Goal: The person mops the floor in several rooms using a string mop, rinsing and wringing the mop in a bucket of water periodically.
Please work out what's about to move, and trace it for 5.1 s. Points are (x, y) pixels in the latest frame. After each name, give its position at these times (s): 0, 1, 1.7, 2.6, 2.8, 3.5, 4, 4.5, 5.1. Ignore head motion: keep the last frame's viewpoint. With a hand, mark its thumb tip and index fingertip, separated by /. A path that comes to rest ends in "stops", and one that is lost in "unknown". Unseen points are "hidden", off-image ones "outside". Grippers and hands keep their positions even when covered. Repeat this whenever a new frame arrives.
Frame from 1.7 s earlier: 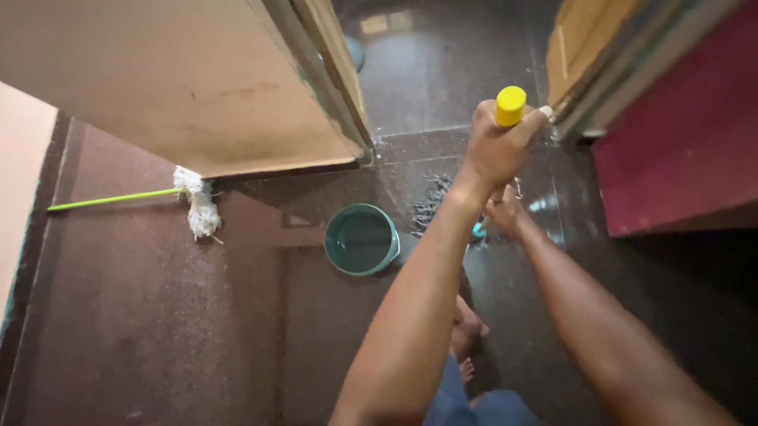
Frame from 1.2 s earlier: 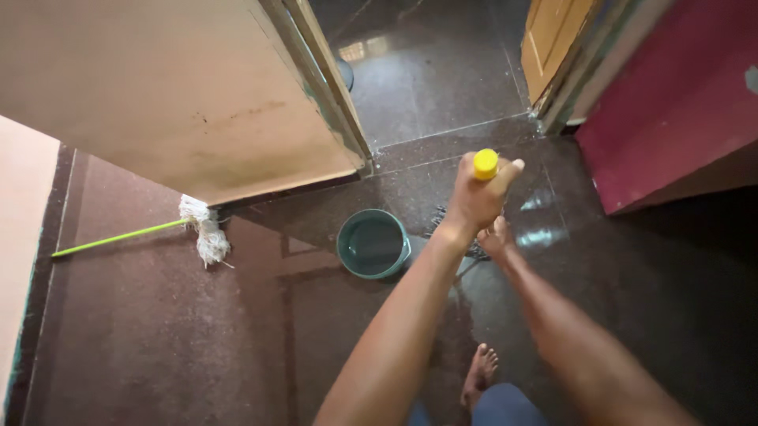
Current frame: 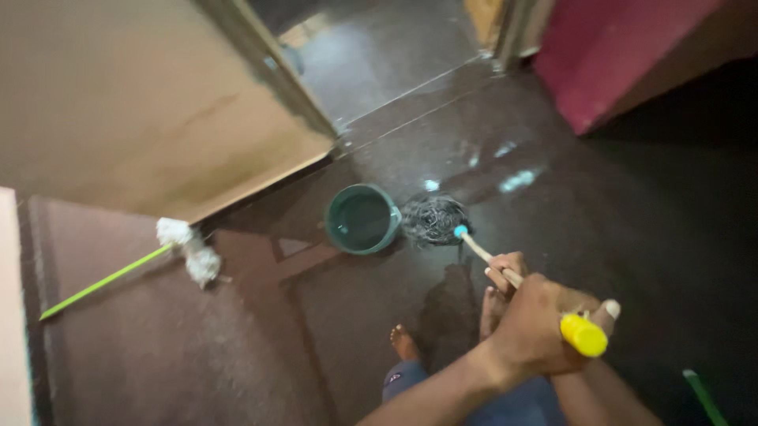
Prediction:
grey string mop with wooden handle and yellow cap: (478, 250) (630, 281) (494, 169) (429, 108) (431, 103) (433, 16) (451, 11) outside outside
left hand: (612, 308)/(587, 335) (727, 425)/(709, 422) (594, 230)/(585, 233) (496, 14)/(480, 41) outside/(488, 6) outside (525, 49)/(517, 47) (457, 40)/(458, 35) outside
right hand: (493, 278)/(497, 272) (600, 309)/(614, 302) (491, 195)/(497, 184) (427, 114)/(426, 110) (429, 92)/(424, 100) (431, 45)/(434, 52) (452, 59)/(453, 64) (417, 27)/(423, 31) outside

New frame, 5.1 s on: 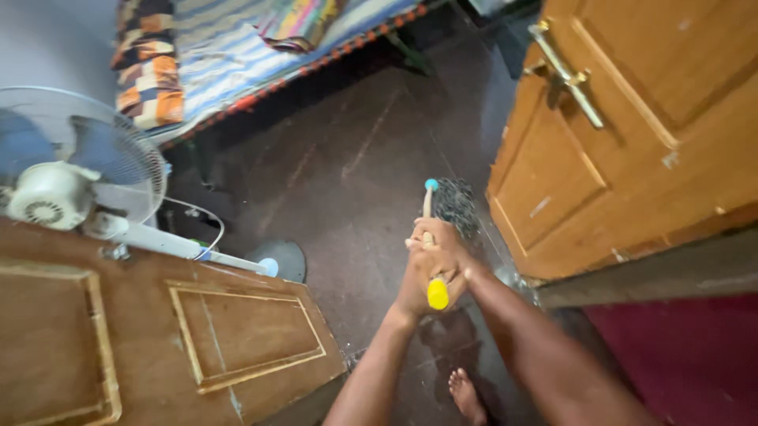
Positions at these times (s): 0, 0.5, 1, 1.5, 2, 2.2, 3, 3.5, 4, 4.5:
grey string mop with wooden handle and yellow cap: (428, 211) (459, 235) (513, 315) (526, 339) (555, 353) (540, 364) (357, 425) (478, 384) (572, 371) (404, 373)
left hand: (466, 273)/(443, 282) (509, 342)/(478, 337) outside outside outside outside outside outside outside outside
right hand: (412, 241)/(418, 233) (440, 261)/(455, 265) (505, 331)/(514, 336) (528, 353)/(529, 356) (572, 369)/(572, 376) (546, 372)/(555, 369) (400, 404)/(412, 407) (510, 378)/(512, 381) (573, 355)/(574, 351) (430, 345)/(436, 347)

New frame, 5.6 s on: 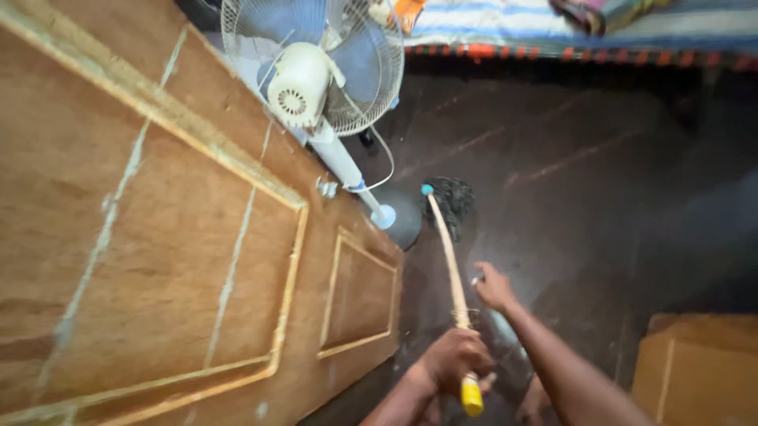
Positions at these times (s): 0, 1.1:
grey string mop with wooden handle and yellow cap: (449, 251) (442, 282)
left hand: (485, 385)/(473, 380) (562, 406)/(532, 411)
right hand: (469, 283)/(469, 267) (450, 318)/(456, 306)

